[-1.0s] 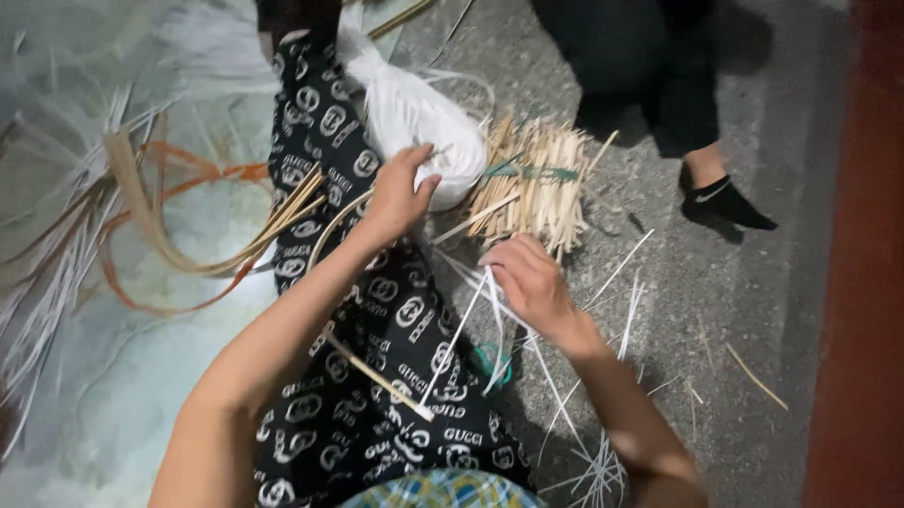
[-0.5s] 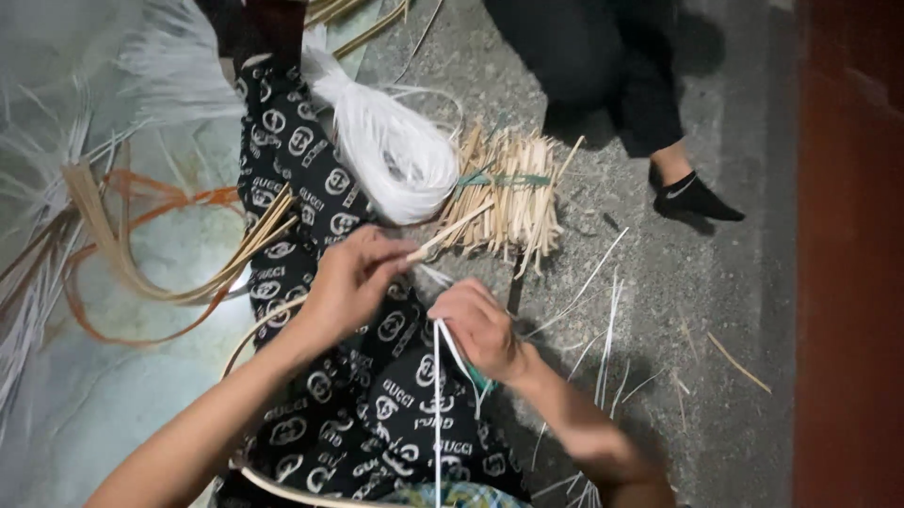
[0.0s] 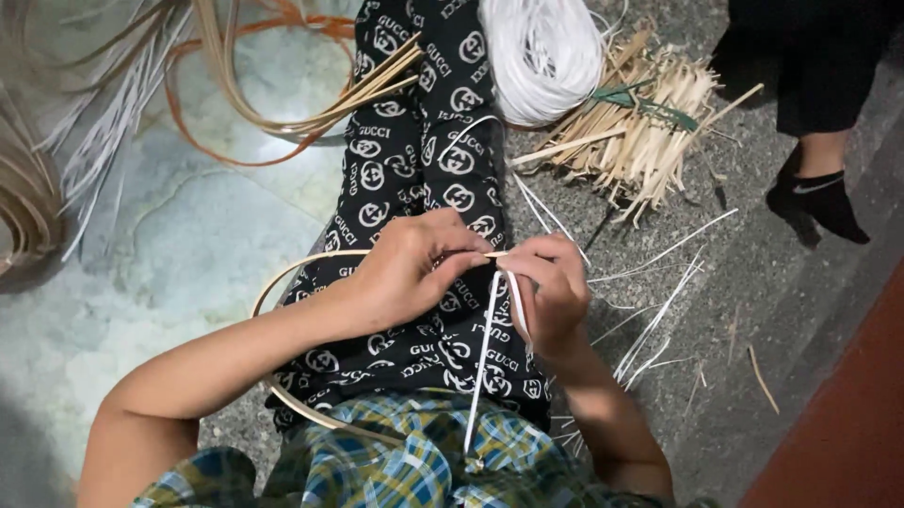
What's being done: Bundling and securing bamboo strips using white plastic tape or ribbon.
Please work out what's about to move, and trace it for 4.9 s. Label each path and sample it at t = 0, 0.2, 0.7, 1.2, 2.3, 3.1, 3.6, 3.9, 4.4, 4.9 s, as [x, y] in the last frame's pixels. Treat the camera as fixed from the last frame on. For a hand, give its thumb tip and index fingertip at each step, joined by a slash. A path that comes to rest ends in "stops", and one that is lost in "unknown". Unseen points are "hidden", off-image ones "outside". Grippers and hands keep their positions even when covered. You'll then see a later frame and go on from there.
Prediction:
bent bamboo strip: [256, 313] [252, 310] [250, 312] [249, 312] [255, 312] [260, 317] [284, 295] [272, 397] [276, 376] [268, 395]
white plastic ribbon: [494, 289] [492, 284] [490, 280] [494, 283] [505, 286] [496, 299] [471, 249] [486, 279] [484, 260] [493, 282]
left hand: [473, 258]/[484, 248] [475, 263]/[487, 250] [470, 282]/[491, 269] [472, 288]/[488, 275] [456, 298]/[503, 277] [452, 306]/[500, 274] [448, 230]/[479, 212] [490, 253]/[510, 239] [476, 232]/[496, 217] [466, 275]/[505, 258]
right hand: [503, 257]/[511, 257] [506, 252]/[508, 248] [510, 243]/[513, 238] [502, 248]/[508, 242] [605, 249]/[602, 260] [524, 275]/[513, 288] [516, 265]/[506, 263] [510, 242]/[515, 225] [515, 272]/[509, 267] [535, 222]/[534, 236]

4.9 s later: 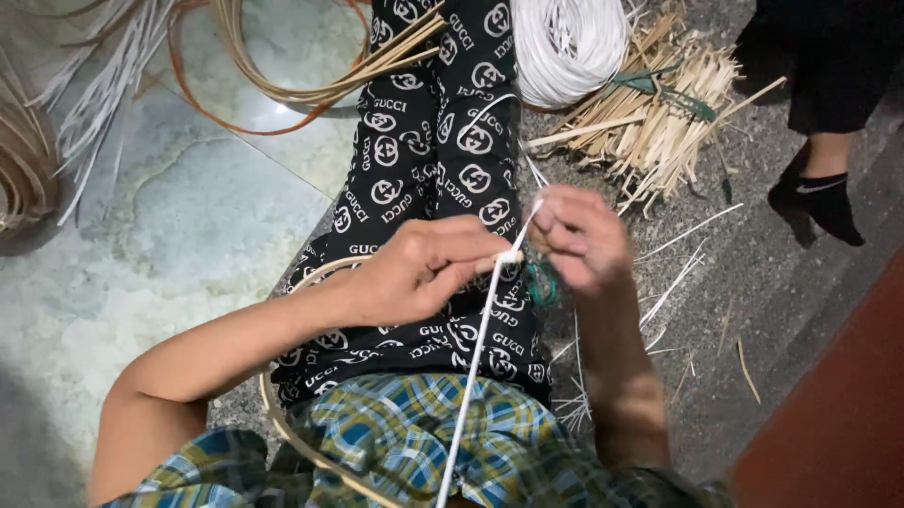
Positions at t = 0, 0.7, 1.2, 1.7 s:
bent bamboo strip: [266, 384] [284, 376] [282, 341] [287, 329]
white plastic ribbon: [496, 275] [492, 269] [465, 192] [471, 186]
left hand: [472, 268]/[514, 253] [487, 235]/[511, 215] [455, 158]/[468, 137] [450, 142]/[461, 121]
right hand: [542, 217]/[540, 231] [522, 235]/[519, 226] [555, 273]/[543, 270] [787, 314]/[784, 304]

